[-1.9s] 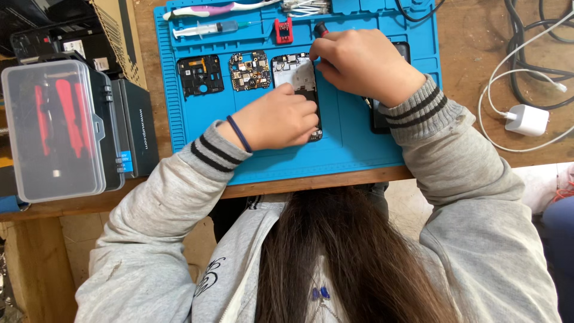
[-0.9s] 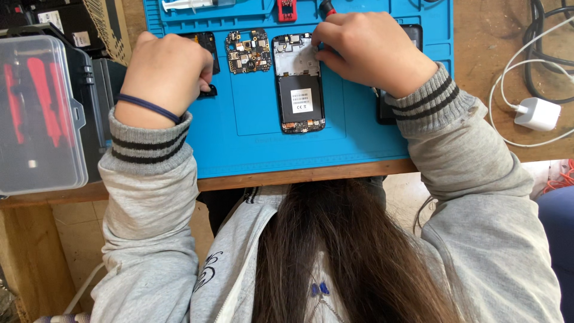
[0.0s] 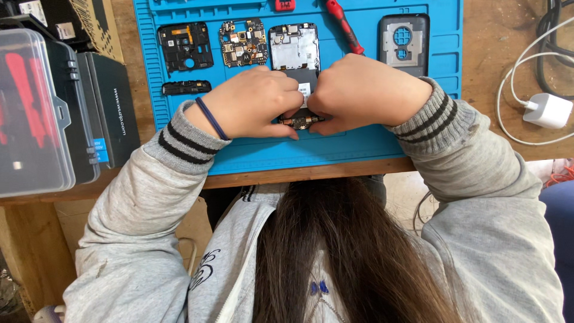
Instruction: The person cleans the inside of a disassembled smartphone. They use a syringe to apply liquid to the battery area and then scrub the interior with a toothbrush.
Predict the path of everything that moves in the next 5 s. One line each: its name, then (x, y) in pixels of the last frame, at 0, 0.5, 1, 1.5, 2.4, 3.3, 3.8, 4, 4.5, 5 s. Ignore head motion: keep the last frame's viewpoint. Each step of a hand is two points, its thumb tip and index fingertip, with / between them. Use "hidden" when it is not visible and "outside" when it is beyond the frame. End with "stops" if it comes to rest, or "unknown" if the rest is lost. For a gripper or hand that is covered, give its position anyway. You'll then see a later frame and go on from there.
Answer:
small charging port circuit board: (300, 121) (299, 121) (296, 122) (296, 122) hidden (244, 86) stops
left hand: (294, 137)/(282, 116) (295, 132)/(284, 109) (295, 133)/(286, 109) (296, 133)/(286, 111) (298, 116)/(290, 108) (233, 78)/(229, 80) outside outside outside outside
right hand: (318, 125)/(337, 108) (316, 128)/(338, 111) (314, 118)/(326, 105) (313, 119)/(325, 104) (308, 90)/(323, 87) (287, 94)/(294, 92) (282, 105)/(295, 95) (283, 103)/(293, 92) stops

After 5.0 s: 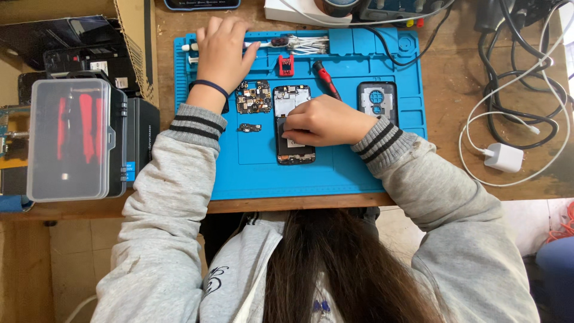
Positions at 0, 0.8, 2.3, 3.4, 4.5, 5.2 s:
syringe with green needle: (194, 60) (194, 60) (194, 60) (233, 63) (287, 80) (338, 119)
red and black screwdriver: (330, 86) (330, 86) (330, 86) (333, 95) (339, 76) (339, 76)
left hand: (257, 41)/(250, 28) (255, 45)/(248, 34) (259, 49)/(249, 33) (258, 62)/(248, 56) (283, 53)/(278, 39) (276, 122)/(280, 89)
right hand: (284, 137)/(292, 133) (284, 133)/(289, 132) (283, 136)/(293, 132) (318, 99)/(323, 84) (292, 127)/(279, 87) (374, 159)/(340, 135)

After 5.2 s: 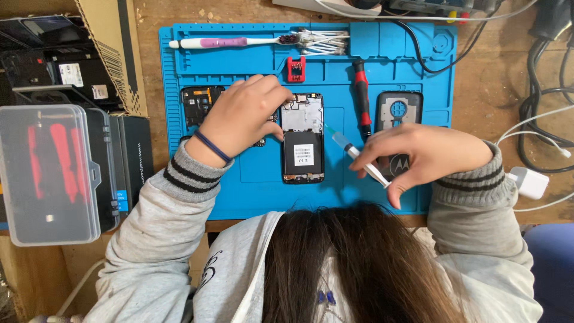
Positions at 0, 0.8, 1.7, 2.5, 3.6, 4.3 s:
syringe with green needle: (356, 155) (355, 153) (353, 150) (353, 151) (368, 157) (376, 173)
open smartphone chassis: (302, 138) (316, 137) stops
left hand: (282, 136)/(287, 100) (295, 137)/(297, 101) stops
right hand: (394, 210)/(356, 172) (391, 202)/(357, 174) (387, 198)/(357, 173) (387, 197)/(357, 174) (406, 207)/(374, 180) (422, 222)/(386, 197)

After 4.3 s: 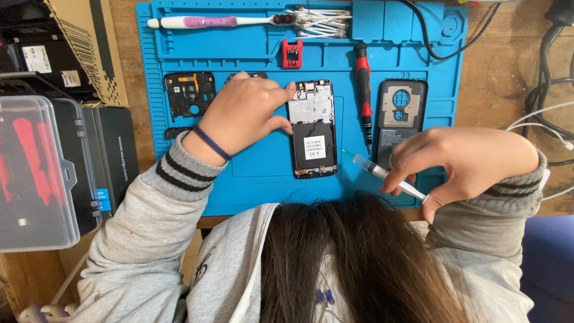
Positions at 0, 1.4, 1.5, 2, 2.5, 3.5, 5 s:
pink and white toothbrush: (222, 22) (222, 22) (222, 22) (222, 22) (222, 22) (232, 22) (392, 113)
syringe with green needle: (378, 171) (366, 149) (365, 149) (370, 159) (368, 160) (243, 33) (243, 41)
left hand: (292, 130)/(293, 91) (290, 130)/(293, 89) (290, 129)/(292, 90) (313, 118)/(303, 98) (327, 155)/(348, 147) (223, 31)/(236, 34) (375, 155)/(363, 152)
right hand: (426, 225)/(388, 197) (417, 207)/(367, 169) (417, 209)/(366, 168) (418, 213)/(367, 177) (416, 215)/(366, 182) (388, 105)/(381, 64) (372, 144)/(355, 129)

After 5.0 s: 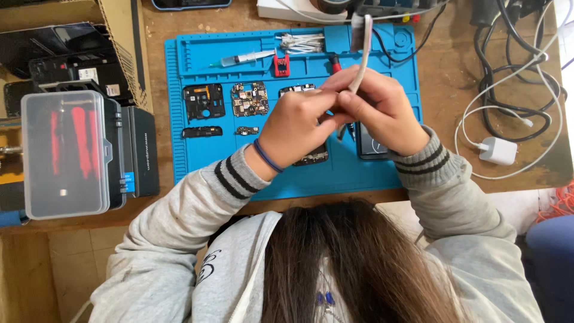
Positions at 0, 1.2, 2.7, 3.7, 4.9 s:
pink and white toothbrush: (356, 83) (348, 134) (343, 122) (338, 124) (360, 116)
left hand: (348, 113)/(338, 111) (317, 213)/(354, 206) (319, 198)/(355, 200) (325, 200)/(357, 198) (327, 199)/(358, 196)
right hand: (339, 92)/(326, 86) (359, 141)/(318, 140) (368, 130)/(320, 119) (365, 123)/(320, 123) (385, 119)/(348, 123)

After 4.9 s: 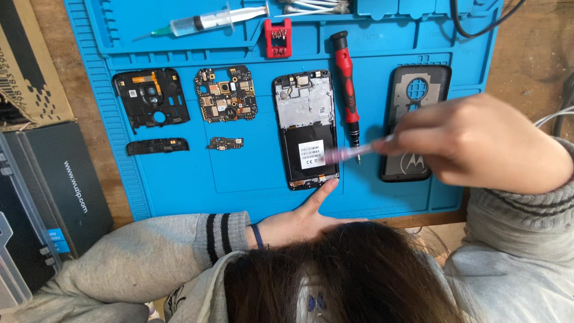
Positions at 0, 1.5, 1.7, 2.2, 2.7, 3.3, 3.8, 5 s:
pink and white toothbrush: (395, 142) (363, 152) (358, 163) (358, 160) (372, 156) (378, 161) (363, 155) (331, 180)
left hand: (329, 218)/(368, 225) (329, 213)/(363, 207) (327, 213)/(359, 202) (330, 213)/(363, 207) (329, 214)/(365, 211) (327, 218)/(362, 210) (330, 216)/(364, 207) (322, 247)/(338, 241)
right hand: (431, 146)/(375, 146) (393, 148)/(348, 161) (390, 155)/(337, 167) (390, 150)/(341, 165) (405, 151)/(351, 160) (408, 165)/(363, 163) (405, 155)/(348, 157) (335, 199)/(331, 190)

